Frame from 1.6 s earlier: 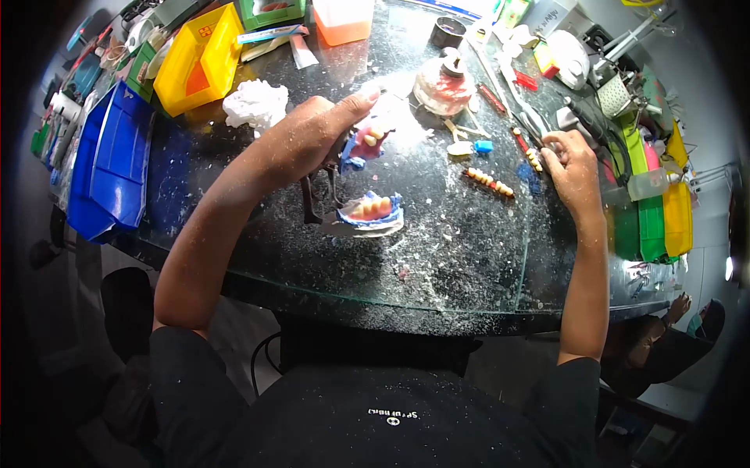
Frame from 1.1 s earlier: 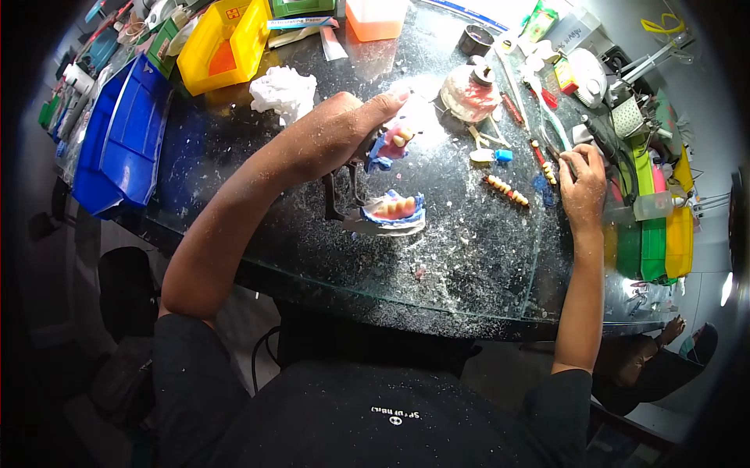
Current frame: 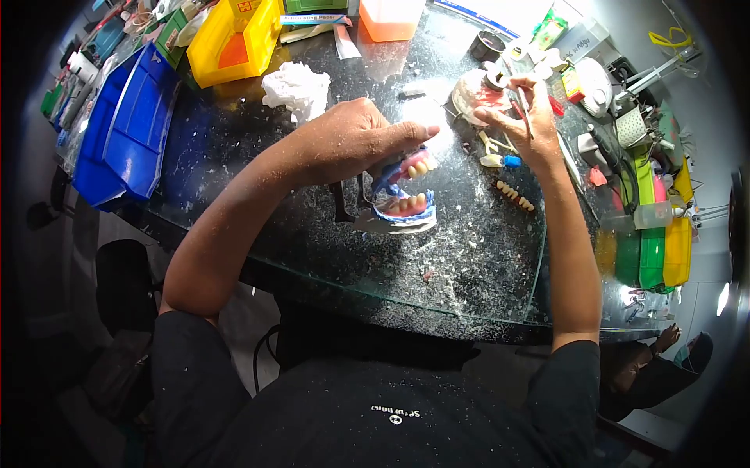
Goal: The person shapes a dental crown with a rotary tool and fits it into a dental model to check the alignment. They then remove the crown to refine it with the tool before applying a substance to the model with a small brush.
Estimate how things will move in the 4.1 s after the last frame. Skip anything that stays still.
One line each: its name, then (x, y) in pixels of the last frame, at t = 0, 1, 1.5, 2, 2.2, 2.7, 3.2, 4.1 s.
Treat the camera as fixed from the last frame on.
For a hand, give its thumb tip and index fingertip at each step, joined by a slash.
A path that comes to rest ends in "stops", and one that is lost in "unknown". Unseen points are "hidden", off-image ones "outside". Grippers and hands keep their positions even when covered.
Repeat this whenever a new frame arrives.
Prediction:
hinged articulator with pink and blue dental models: (393, 187) (345, 147) (355, 149) (359, 154) (362, 152) (377, 153) stops
black rotary handpiece: (607, 145) (607, 145) (607, 145) (605, 144) (600, 142) (605, 141) (613, 189) (550, 225)
metal wax knife: (524, 113) (573, 195) (564, 198) (542, 174) stops
left hand: (432, 136)/(402, 170) (257, 142)/(309, 106) (310, 163)/(285, 86) (329, 168)/(332, 144) (319, 161)/(329, 147) (412, 181)/(421, 143) (556, 194)/(557, 172) (529, 217)/(536, 200)
right hand: (478, 115)/(512, 82) (563, 168)/(559, 158) (562, 181)/(553, 164) (599, 152)/(603, 130) (597, 153)/(601, 126) (603, 147)/(603, 123) (606, 185)/(607, 172) (523, 232)/(549, 228)

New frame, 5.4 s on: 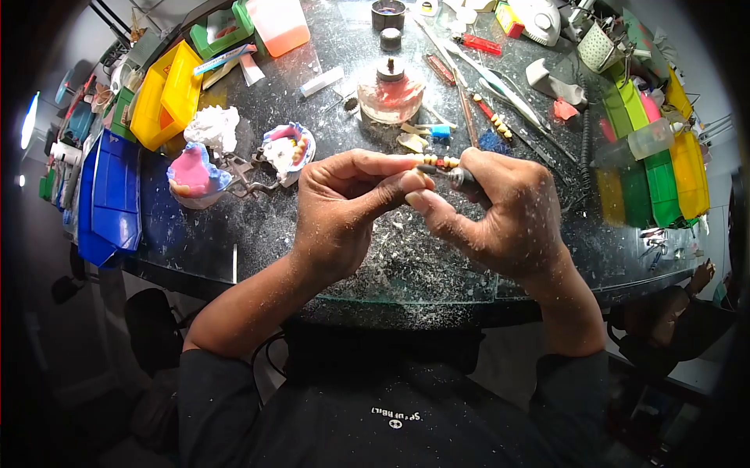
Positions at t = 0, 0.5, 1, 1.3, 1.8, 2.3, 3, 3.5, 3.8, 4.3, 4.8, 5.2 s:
black rotary handpiece: (468, 184) (469, 181) (482, 175) (475, 214) (477, 234) (465, 186) stops
left hand: (398, 182)/(403, 164) (408, 189)/(408, 169) (413, 185)/(412, 159) (426, 197)/(415, 131) (415, 190)/(422, 171) (407, 187)/(411, 166) (413, 185)/(417, 172) (411, 186)/(415, 171) (413, 187)/(412, 174) stops
right hand: (419, 207)/(472, 192) (419, 209)/(471, 192) (431, 199)/(473, 178) (463, 220)/(433, 174) (454, 223)/(432, 168) (414, 208)/(468, 190) (416, 210)/(471, 198) (417, 210)/(468, 194) (417, 210)/(469, 196) (421, 208)/(470, 194) (415, 214)/(465, 197) (417, 211)/(467, 201)

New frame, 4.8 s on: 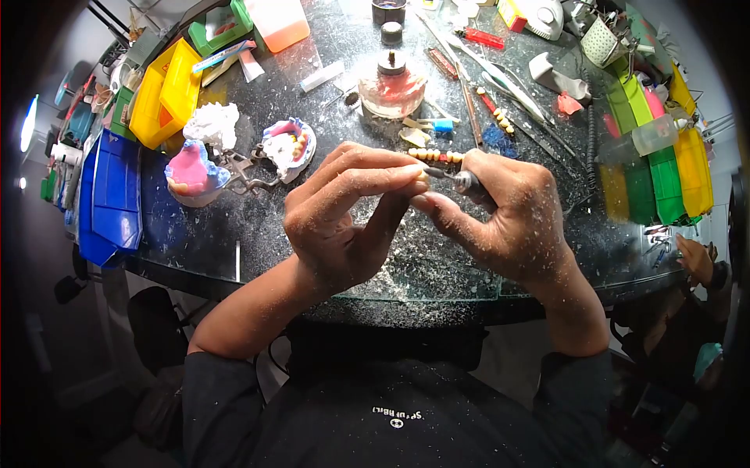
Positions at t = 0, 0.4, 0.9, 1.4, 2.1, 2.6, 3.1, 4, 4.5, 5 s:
black rotary handpiece: (471, 185) (470, 184) (470, 190) (468, 185) (467, 185) (468, 183) (491, 223) (489, 244) (482, 181) (467, 186)
left hand: (416, 186)/(417, 170) (413, 185)/(413, 171) (405, 190)/(408, 170) (411, 177)/(414, 165) (414, 178)/(413, 170) (414, 181)/(411, 168) (427, 192)/(441, 175) (426, 199)/(430, 178) (420, 191)/(425, 169) (408, 194)/(420, 173)
right hand: (418, 210)/(469, 193) (420, 207)/(471, 197) (418, 209)/(466, 195) (417, 204)/(471, 197) (417, 205)/(470, 191) (417, 203)/(471, 192) (468, 212)/(437, 161) (461, 221)/(451, 170) (428, 206)/(457, 160) (424, 204)/(470, 186)

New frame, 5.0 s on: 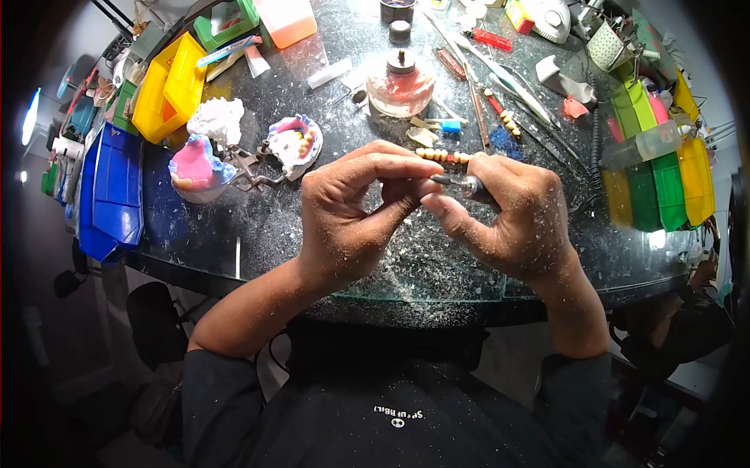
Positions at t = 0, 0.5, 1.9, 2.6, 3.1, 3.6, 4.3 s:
small ivory dental crown: (434, 184) (433, 178) (442, 182) (448, 192) (432, 173) (426, 171) hidden
black rotary handpiece: (476, 188) (480, 184) (501, 199) (513, 240) (543, 146) (566, 64) (556, 64)
left hand: (417, 195)/(430, 173) (423, 191)/(434, 174) (431, 188)/(441, 181) (439, 211)/(450, 186) (431, 194)/(436, 168) (424, 191)/(422, 175) (285, 278)/(273, 257)
right hand: (433, 205)/(478, 188) (432, 207)/(487, 193) (448, 209)/(464, 162) (459, 209)/(462, 178) (519, 141)/(525, 92) (550, 63)/(551, 38) (322, 276)/(312, 256)

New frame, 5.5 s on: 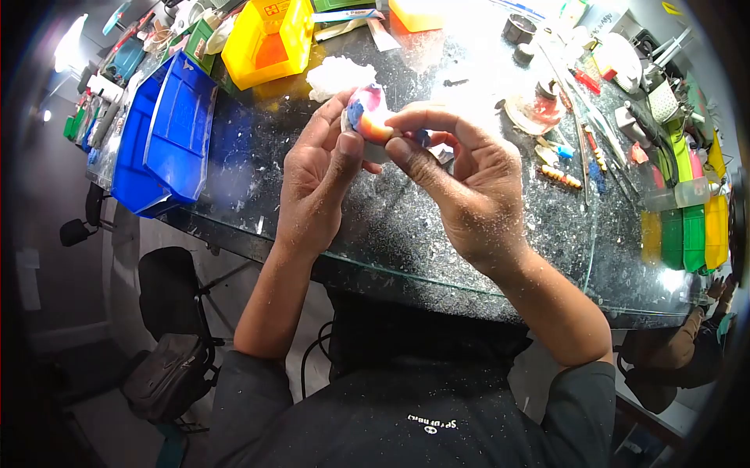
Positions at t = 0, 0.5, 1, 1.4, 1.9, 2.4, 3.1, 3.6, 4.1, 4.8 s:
hinged articulator with pink and blue dental models: (387, 129) (386, 127) (386, 127) (386, 127) (387, 128) (388, 128) (389, 127) (396, 130) (437, 125) (469, 138)
metal wax knife: (581, 152) (581, 152) (581, 152) (581, 152) (581, 152) (581, 152) (581, 152) (581, 152) (583, 122) (617, 101)
left hand: (351, 133)/(358, 91) (350, 131)/(356, 90) (358, 133)/(357, 87) (360, 133)/(361, 92) (357, 131)/(364, 93) (357, 130)/(366, 94) (357, 129)/(365, 93) (348, 127)/(372, 97) (375, 45)/(416, 56) (464, 46)/(485, 71)
right hand: (394, 157)/(393, 128) (392, 154)/(392, 130) (400, 149)/(395, 129) (400, 148)/(394, 129) (405, 148)/(399, 133) (406, 157)/(400, 128) (403, 152)/(402, 131) (401, 156)/(405, 124) (580, 153)/(587, 135) (650, 113)/(632, 94)

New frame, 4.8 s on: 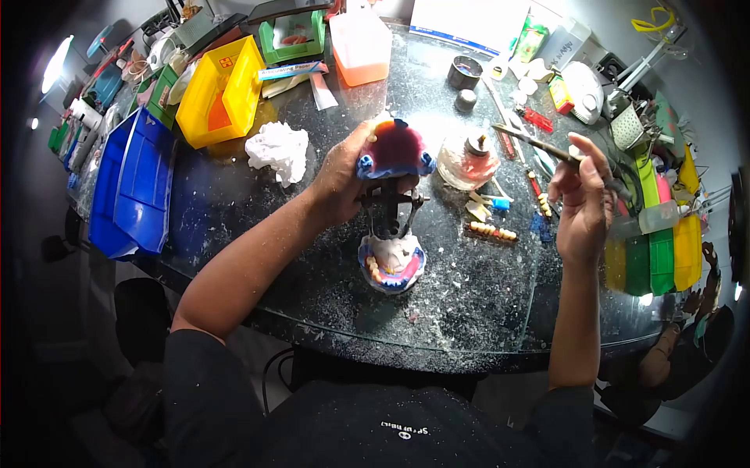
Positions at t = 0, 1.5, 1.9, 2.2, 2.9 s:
hinged articulator with pink and blue dental models: (393, 201) (397, 216) stops
metal wax knife: (553, 151) (550, 167) (543, 166) stops
left hand: (379, 115)/(405, 136) (377, 132)/(410, 169) (381, 137)/(416, 165) (383, 139)/(419, 157) (375, 134)/(411, 173)
right hand: (591, 162)/(573, 142) (564, 181)/(550, 153) (568, 178)/(552, 160) stops

